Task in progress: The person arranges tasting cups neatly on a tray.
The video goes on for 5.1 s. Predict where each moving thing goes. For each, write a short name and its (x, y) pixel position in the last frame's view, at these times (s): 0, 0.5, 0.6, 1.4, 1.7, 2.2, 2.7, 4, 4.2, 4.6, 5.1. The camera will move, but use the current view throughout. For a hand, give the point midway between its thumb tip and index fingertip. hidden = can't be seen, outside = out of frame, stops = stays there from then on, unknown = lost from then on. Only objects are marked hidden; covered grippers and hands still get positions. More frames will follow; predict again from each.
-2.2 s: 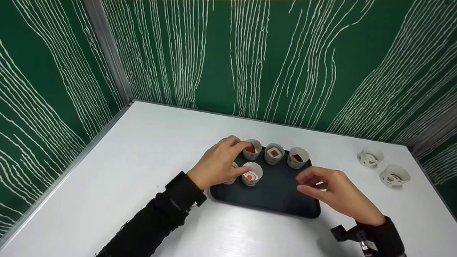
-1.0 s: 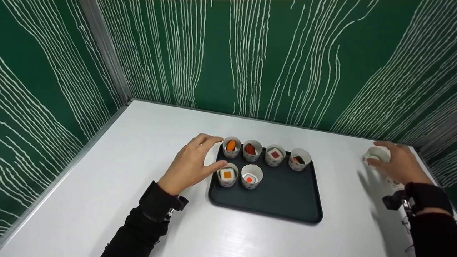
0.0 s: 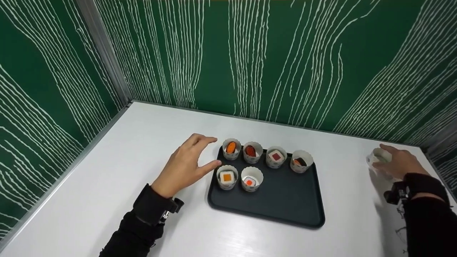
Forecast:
paper cup with green-centered sushi: (378, 158) (377, 158) (377, 158) (365, 163) (365, 166) (362, 167) (355, 172) (312, 186) (306, 187) (301, 188) (296, 187)
left hand: (228, 150) (227, 149) (227, 149) (230, 152) (235, 153) (247, 155) (263, 160) (304, 184) (304, 186) (303, 185) (298, 183)

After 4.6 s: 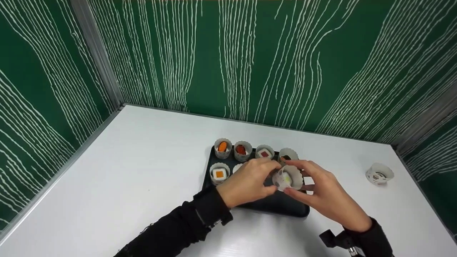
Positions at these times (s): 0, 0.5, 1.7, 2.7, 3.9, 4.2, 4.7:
paper cup with green-centered sushi: (287, 178) (282, 178) (277, 180) (276, 177) (269, 179) stops
left hand: (288, 177) (285, 175) (293, 178) (291, 177) (280, 178) stops
right hand: (293, 175) (292, 176) (298, 183) (306, 186) stops

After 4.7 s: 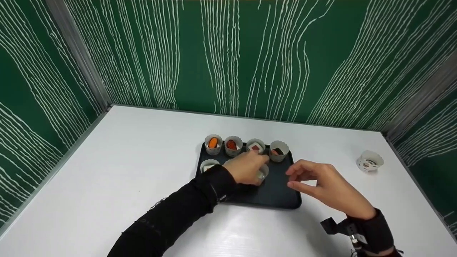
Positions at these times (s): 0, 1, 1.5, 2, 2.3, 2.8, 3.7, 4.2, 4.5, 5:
left hand: (271, 173) (276, 158) (252, 158) (238, 164) (232, 170) (230, 172) (228, 172) (227, 171) (227, 170) (228, 166)
right hand: (295, 180) (302, 175) (317, 162) (346, 154) (360, 150) (376, 150) (382, 159) (382, 160) (381, 159) (376, 158)

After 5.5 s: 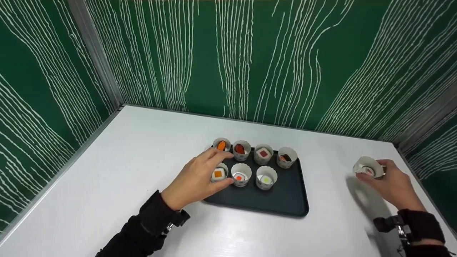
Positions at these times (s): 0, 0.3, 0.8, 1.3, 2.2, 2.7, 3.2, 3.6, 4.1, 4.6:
paper cup with pink-centered sushi roll: (368, 168) (363, 168) (353, 168) (341, 170) (316, 176) (297, 182) (290, 184) (285, 183) stops
left hand: (243, 167) (247, 167) (259, 164) (272, 164) (289, 166) (295, 174) (298, 182) (294, 181) (297, 181) (298, 183)
right hand: (377, 167) (371, 167) (359, 167) (347, 170) (320, 177) (301, 182) (296, 184) (298, 183) (298, 184) (301, 188)

